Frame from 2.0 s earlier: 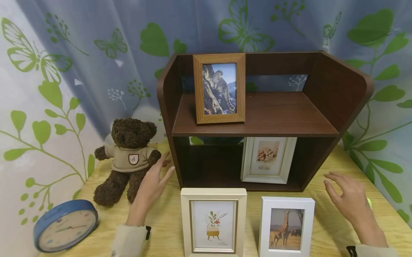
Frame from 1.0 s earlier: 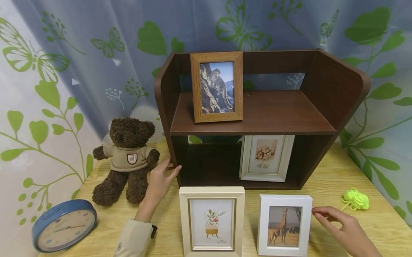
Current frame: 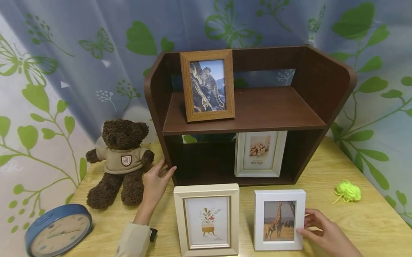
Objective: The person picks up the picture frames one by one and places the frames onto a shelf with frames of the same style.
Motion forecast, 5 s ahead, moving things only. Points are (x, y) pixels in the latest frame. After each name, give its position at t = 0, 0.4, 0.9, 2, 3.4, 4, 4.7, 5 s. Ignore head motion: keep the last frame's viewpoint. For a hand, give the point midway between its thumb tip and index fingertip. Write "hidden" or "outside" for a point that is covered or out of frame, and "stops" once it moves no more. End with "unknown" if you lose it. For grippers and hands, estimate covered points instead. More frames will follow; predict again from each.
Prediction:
white frame with giraffe photo: (279, 221) (279, 221) (279, 220) (275, 219) (283, 186) (296, 165) (309, 135) (309, 116)
right hand: (294, 218) (292, 218) (292, 218) (291, 217) (299, 189) (314, 170) (324, 144) (324, 127)

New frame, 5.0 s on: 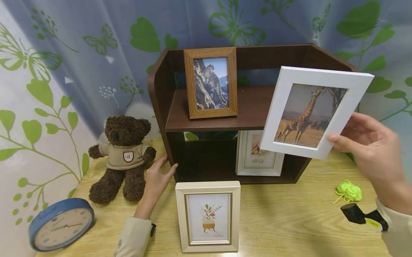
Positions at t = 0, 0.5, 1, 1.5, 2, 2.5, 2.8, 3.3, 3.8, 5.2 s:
white frame with giraffe photo: (312, 115) (300, 95) (289, 86) (287, 83) (283, 82) (281, 81) stops
right hand: (326, 126) (315, 107) (304, 97) (301, 94) (297, 91) (295, 89) (294, 89) (295, 88) (294, 88) (295, 99)

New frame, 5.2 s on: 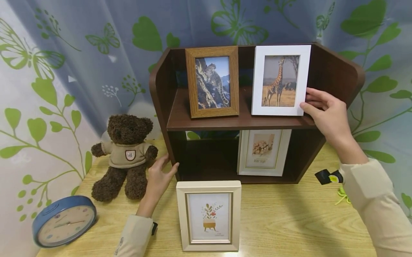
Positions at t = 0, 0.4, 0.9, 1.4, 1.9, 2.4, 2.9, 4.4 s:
left hand: (177, 158) (177, 158) (177, 158) (177, 158) (177, 158) (177, 158) (176, 158) (187, 209)
right hand: (297, 98) (302, 104) (313, 119) (314, 138) (315, 148) (308, 156) (303, 158) (303, 159)

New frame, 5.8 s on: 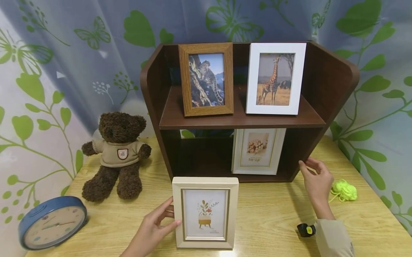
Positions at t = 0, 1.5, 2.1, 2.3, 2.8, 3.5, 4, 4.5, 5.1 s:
cream frame with potted plant illustration: (205, 213) (203, 173) (205, 161) (206, 159) (208, 156) (206, 152) (205, 150) stops
left hand: (181, 205) (180, 173) (185, 163) (187, 161) (189, 156) (187, 149) (186, 147) stops

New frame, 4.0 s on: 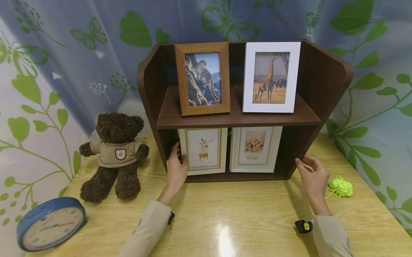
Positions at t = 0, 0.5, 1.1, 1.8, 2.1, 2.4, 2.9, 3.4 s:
left hand: (184, 146) (185, 145) (186, 143) (185, 143) (186, 144) (186, 145) (185, 148) (184, 159)

